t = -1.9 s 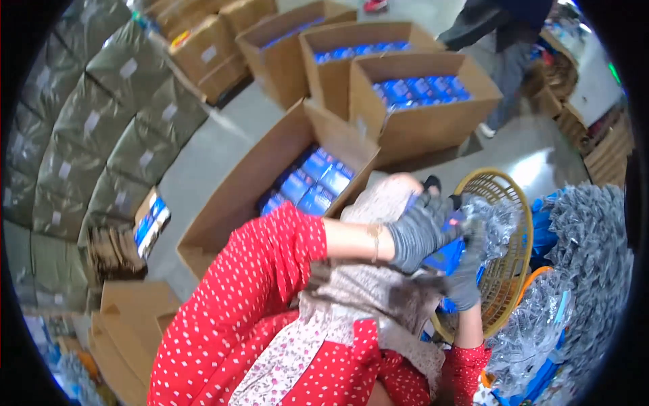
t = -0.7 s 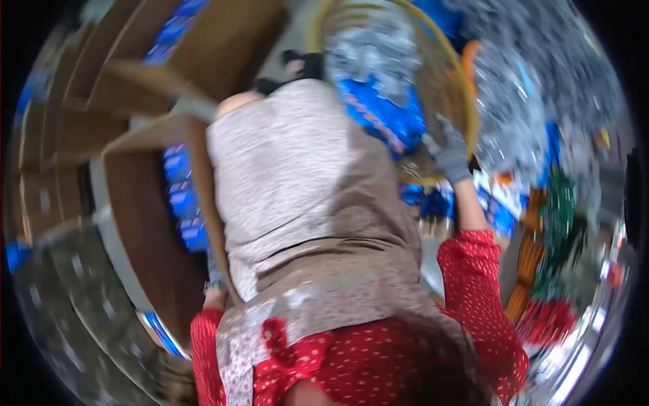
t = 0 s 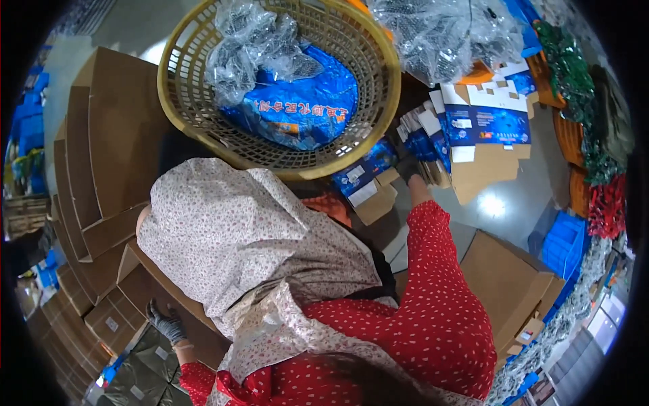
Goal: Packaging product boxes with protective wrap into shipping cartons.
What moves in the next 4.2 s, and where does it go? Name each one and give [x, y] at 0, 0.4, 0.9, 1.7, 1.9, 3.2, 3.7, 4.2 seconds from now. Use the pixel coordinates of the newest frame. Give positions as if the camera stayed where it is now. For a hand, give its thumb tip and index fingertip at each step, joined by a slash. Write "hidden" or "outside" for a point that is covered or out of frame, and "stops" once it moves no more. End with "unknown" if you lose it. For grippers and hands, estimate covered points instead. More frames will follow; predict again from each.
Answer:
stack of flat blue box blanks: [366, 179] [368, 185] [371, 180] [358, 194] [376, 212] [192, 243] [191, 243] [190, 228]
blue product box with white flaps: hidden hidden hidden hidden hidden [204, 264] [208, 275] [131, 301]
left hand: [164, 306]/[149, 301] [172, 329]/[158, 321] [177, 307]/[162, 298] [159, 284]/[145, 278] [155, 277]/[140, 272] [173, 282]/[164, 260] [213, 287]/[159, 287] [142, 359]/[94, 323]
right hand: [388, 157]/[396, 142] [377, 142]/[378, 128] [397, 132]/[391, 128] [372, 198]/[390, 162] [398, 201]/[414, 168] [191, 229]/[191, 187] [181, 239]/[165, 216] [111, 239]/[112, 204]

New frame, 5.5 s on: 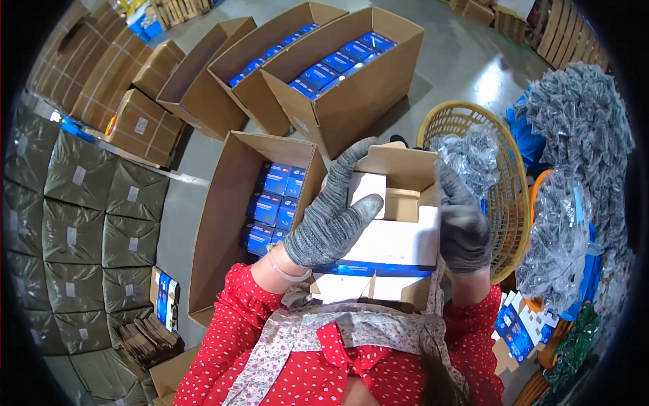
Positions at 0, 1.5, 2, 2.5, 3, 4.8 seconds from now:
blue product box with white flaps: [385, 218] [300, 223] [236, 268] [250, 259] [252, 240] [381, 198]
bubble-wrapped product: hidden hidden [475, 193] [461, 235] [445, 230] [399, 203]
left hand: [379, 207]/[373, 152] [239, 221]/[243, 205] [254, 216]/[255, 200] [256, 227]/[256, 207] [262, 228]/[259, 201] [377, 235]/[371, 164]
right hand: [433, 219]/[426, 171] [466, 184]/[469, 178] [455, 203]/[478, 201] [459, 239]/[462, 244] [450, 236]/[446, 236] [421, 236]/[420, 195]

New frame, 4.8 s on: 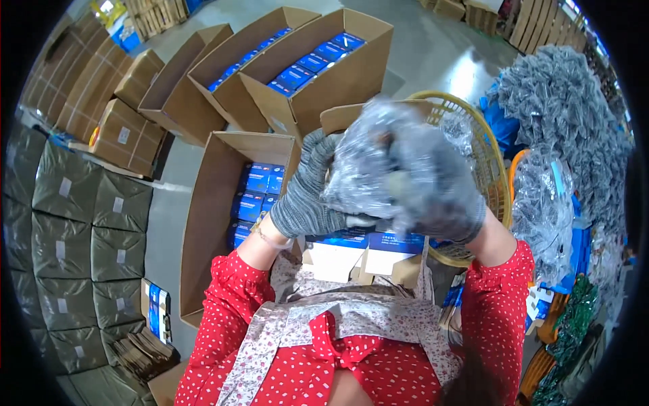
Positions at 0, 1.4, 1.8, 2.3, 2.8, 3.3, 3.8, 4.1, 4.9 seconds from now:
blue product box with white flaps: [360, 173] [377, 211] [386, 199] [393, 203] [218, 257] [249, 258] hidden hidden hidden
blue product box with white flaps: [367, 240] [367, 240] [367, 240] [367, 240] [367, 240] [367, 240] [361, 227] [391, 200] [394, 184]
left hand: [359, 210]/[348, 141] [354, 248]/[380, 179] [371, 234]/[380, 162] [372, 240]/[385, 176] [231, 264]/[236, 232] [255, 265]/[259, 251] [353, 250]/[340, 197] [364, 258]/[381, 166] [358, 165]/[356, 126]
right hand: [399, 194]/[392, 150] [404, 242]/[399, 169] [398, 230]/[395, 167] [394, 232]/[403, 157] [473, 172]/[477, 154] [481, 194]/[487, 172] [392, 222]/[401, 181] [440, 120]/[427, 137] [415, 201]/[446, 143]

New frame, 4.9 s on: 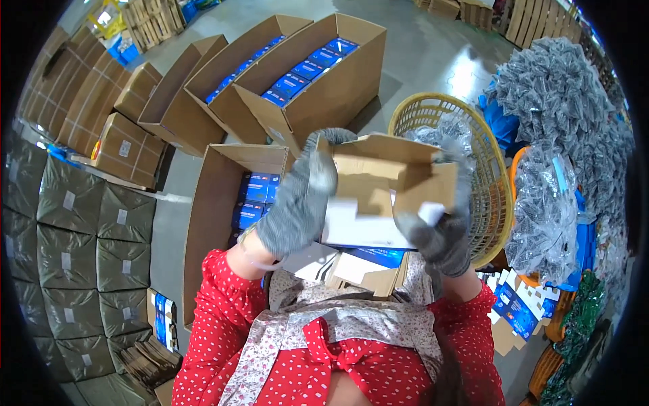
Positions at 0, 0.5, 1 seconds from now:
blue product box with white flaps: [385, 195] [372, 190] [369, 198]
left hand: [344, 179]/[342, 138] [357, 187]/[343, 131] [363, 204]/[378, 168]
right hand: [405, 213]/[435, 152] [395, 199]/[399, 151] [380, 203]/[385, 149]

